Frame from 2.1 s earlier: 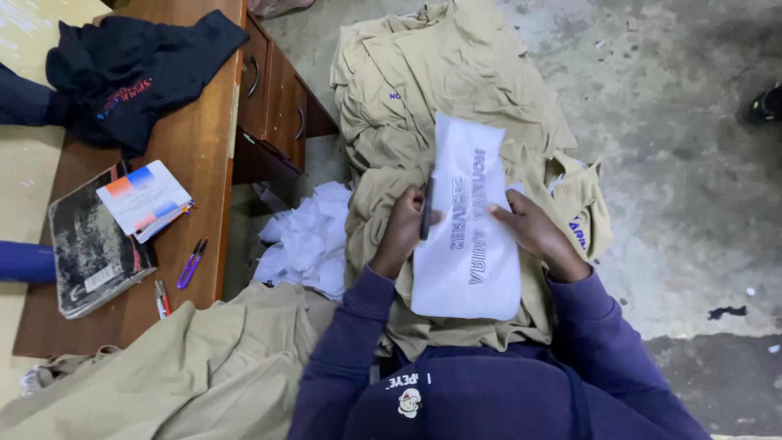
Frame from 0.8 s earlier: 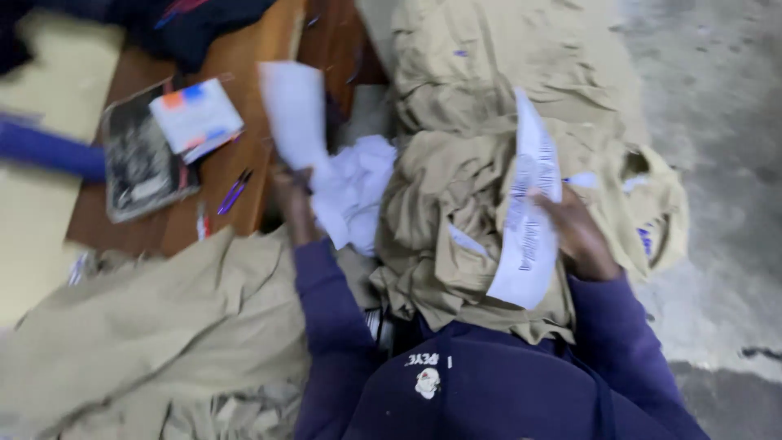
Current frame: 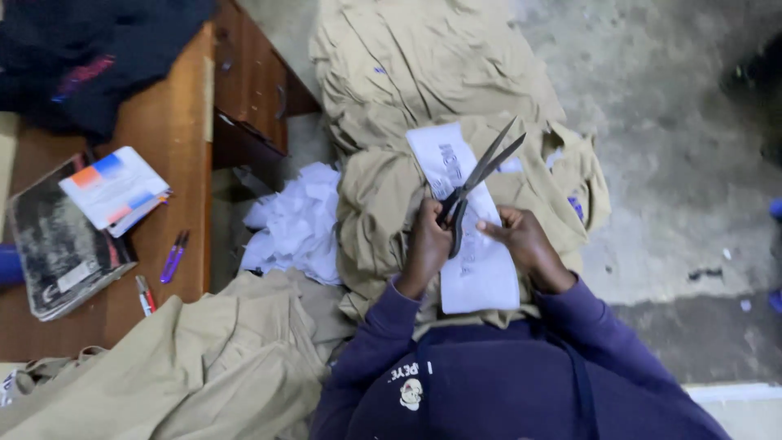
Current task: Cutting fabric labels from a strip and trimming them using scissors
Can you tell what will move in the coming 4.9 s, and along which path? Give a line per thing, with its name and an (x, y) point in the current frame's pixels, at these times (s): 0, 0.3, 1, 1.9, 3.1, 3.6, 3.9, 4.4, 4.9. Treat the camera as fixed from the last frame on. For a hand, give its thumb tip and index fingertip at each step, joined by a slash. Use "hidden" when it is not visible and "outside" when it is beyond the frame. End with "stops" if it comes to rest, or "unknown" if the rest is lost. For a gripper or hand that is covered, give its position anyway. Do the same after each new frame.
large black-handled scissors: (467, 187) (484, 200) (434, 217) (325, 246) (406, 299) (399, 285) (358, 230) (523, 158) (490, 178)
long white backing strip: (495, 244) (495, 253) (512, 251) hidden hidden hidden hidden hidden hidden
left hand: (451, 220)/(441, 210) (460, 233)/(450, 217) (460, 227)/(441, 207) (336, 247)/(335, 242) (410, 340)/(395, 330) (410, 331)/(408, 329) (384, 230)/(368, 217) (490, 181)/(493, 161) (487, 223)/(475, 201)
right hand: (472, 226)/(477, 227) (472, 231)/(480, 235) (526, 210)/(533, 214) (479, 274)/(482, 271) (428, 280)/(426, 253) (417, 301)/(407, 286) (436, 296)/(439, 302) (502, 204)/(500, 202) (505, 192)/(501, 200)

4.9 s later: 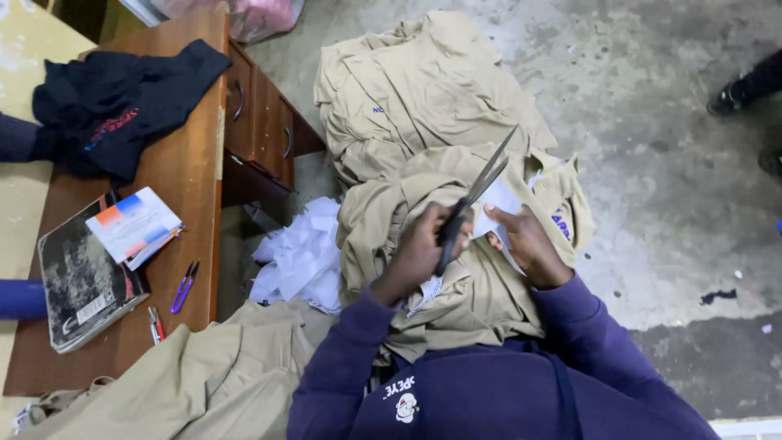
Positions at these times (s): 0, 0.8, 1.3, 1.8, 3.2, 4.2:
large black-handled scissors: (469, 202) (422, 306) (429, 305) (442, 292) hidden (370, 277)
khaki embroidered shirt: (440, 251) (436, 248) (428, 252) (430, 250) outside outside
small white backing piece: (496, 205) (502, 238) (494, 258) (479, 282) (469, 223) (370, 315)
left hand: (469, 244)/(458, 224) (393, 342)/(386, 336) (396, 343)/(389, 326) (404, 336)/(399, 307) outside (332, 354)/(310, 322)
right hand: (490, 215)/(488, 223) (479, 257)/(487, 258) (463, 277)/(478, 284) (456, 292)/(460, 285) (449, 223)/(454, 227) (366, 331)/(352, 308)

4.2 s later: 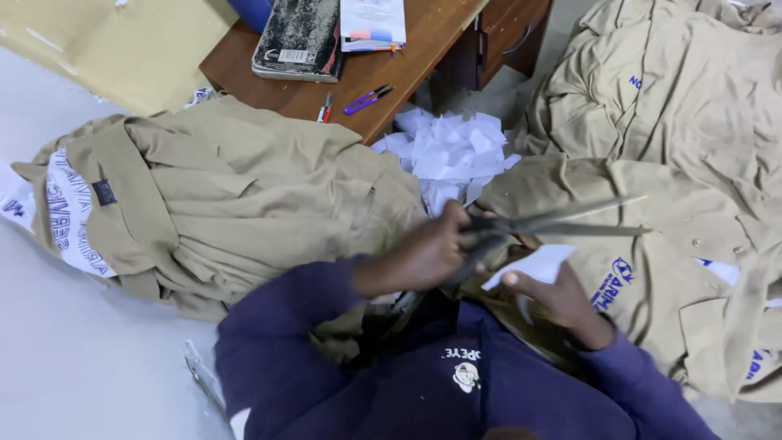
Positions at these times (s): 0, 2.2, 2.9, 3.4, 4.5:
large black-handled scissors: (519, 227) (561, 255) (561, 255) (561, 255) (582, 242)
khaki embroidered shirt: (208, 208) (153, 118) (271, 115) stops
heap of khaki shirts: (318, 226) (302, 206) (320, 209) (332, 223) (334, 209)
small white backing piece: (535, 265) (597, 231) (575, 232) (579, 236) (576, 243)
left hand: (464, 260)/(468, 221) (153, 100)/(99, 91) (222, 112)/(230, 106) (345, 215)/(341, 216) (542, 271)/(539, 254)
right hand: (525, 276)/(517, 244) (572, 229)/(579, 231) (551, 226)/(550, 231) (557, 236)/(554, 242) (556, 237)/(559, 239)

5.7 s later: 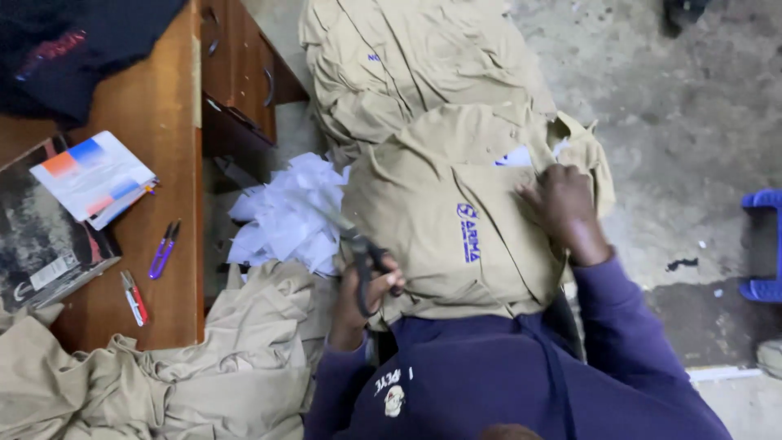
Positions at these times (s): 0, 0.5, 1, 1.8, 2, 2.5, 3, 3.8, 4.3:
large black-handled scissors: (349, 235) (372, 206) (389, 208) (442, 207) (442, 254) (386, 237) (447, 217) (415, 324) (403, 289)
khaki embroidered shirt: (470, 214) (476, 201) (477, 214) (463, 204) (461, 203) (470, 200) (469, 198) (456, 200) (456, 193)
white embroidery backing sheet: hidden (490, 201) (492, 259) (446, 162) (479, 169) (458, 210) (478, 212) (471, 181) (468, 199)
left hand: (396, 275)/(394, 265) (426, 244)/(422, 230) (395, 249)/(395, 210) (464, 236)/(451, 228) (438, 232)/(438, 236) (427, 248)/(397, 231) (470, 277)/(456, 242) (406, 360)/(399, 360) (397, 342)/(390, 328)
right hand: (510, 190)/(530, 179) (463, 261)/(454, 268) (470, 245)/(459, 243) (458, 135)/(455, 135) (500, 127)/(495, 124) (466, 201)/(498, 157) (449, 243)/(453, 246) (472, 180)/(460, 185) (460, 213)/(456, 227)

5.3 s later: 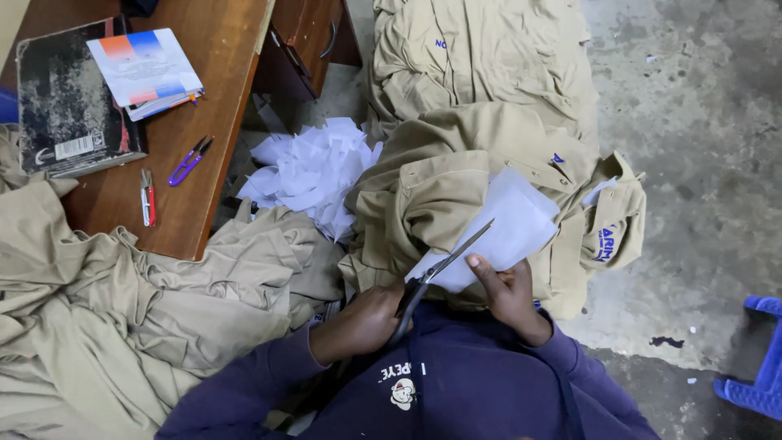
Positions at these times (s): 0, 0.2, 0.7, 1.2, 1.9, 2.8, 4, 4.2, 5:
large black-handled scissors: (430, 274) (434, 270) (436, 259) (423, 238) (408, 271) (467, 187) (430, 294) (431, 288) (443, 282)
khaki embroidered shirt: (483, 202) (486, 199) (487, 198) (508, 204) (504, 213) (516, 220) (499, 207) (498, 207) (495, 202)
white embroidery backing sheet: (501, 232) (493, 239) (485, 239) (480, 238) (557, 222) (528, 247) (528, 247) (529, 252) (528, 265)
left hand: (414, 312)/(402, 311) (421, 312)/(408, 316) (425, 298)/(415, 298) (389, 272)/(374, 271) (369, 293)/(369, 290) (485, 224)/(466, 202) (396, 336)/(395, 331) (402, 329)/(399, 321) (403, 315)/(402, 311)
right hand: (470, 259)/(470, 256) (465, 267)/(468, 260) (457, 271)/(459, 265) (500, 218)/(484, 207) (528, 224)/(541, 232) (501, 255)/(502, 244) (516, 245)/(513, 243) (514, 248)/(512, 247) (504, 257)/(520, 289)

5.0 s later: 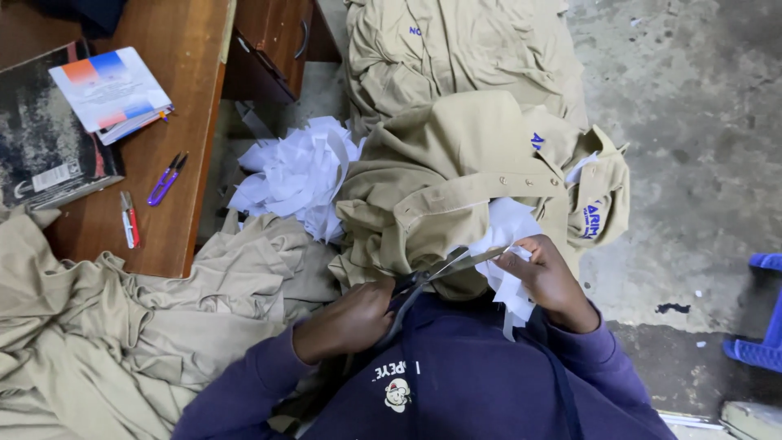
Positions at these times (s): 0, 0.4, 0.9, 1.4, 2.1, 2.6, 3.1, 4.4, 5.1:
large black-handled scissors: (430, 274) (436, 273) (434, 274) (433, 267) (417, 260) (398, 286) (400, 277) (441, 179) (424, 197)
khaki embroidered shirt: (470, 189) (465, 187) (465, 191) (474, 189) (480, 200) (477, 195) (473, 191) (483, 202) (481, 199)
white embroidery backing sheet: (510, 251) (495, 256) (484, 263) (481, 257) (553, 198) (493, 227) (499, 238) (502, 224) (480, 228)
left hand: (392, 312)/(391, 307) (396, 309)/(392, 308) (399, 304)/(391, 309) (394, 301)/(386, 300) (370, 286)/(365, 281) (374, 316)/(371, 312) (369, 304)/(363, 307) (464, 212)/(457, 197) (435, 234)/(415, 222)
right hand: (485, 245)/(503, 276) (469, 260)/(480, 284) (467, 267)/(479, 291) (457, 271)/(459, 258) (525, 203)/(517, 199) (489, 212)/(480, 192) (476, 257)/(469, 235) (502, 220)/(479, 213) (438, 256)/(437, 238)

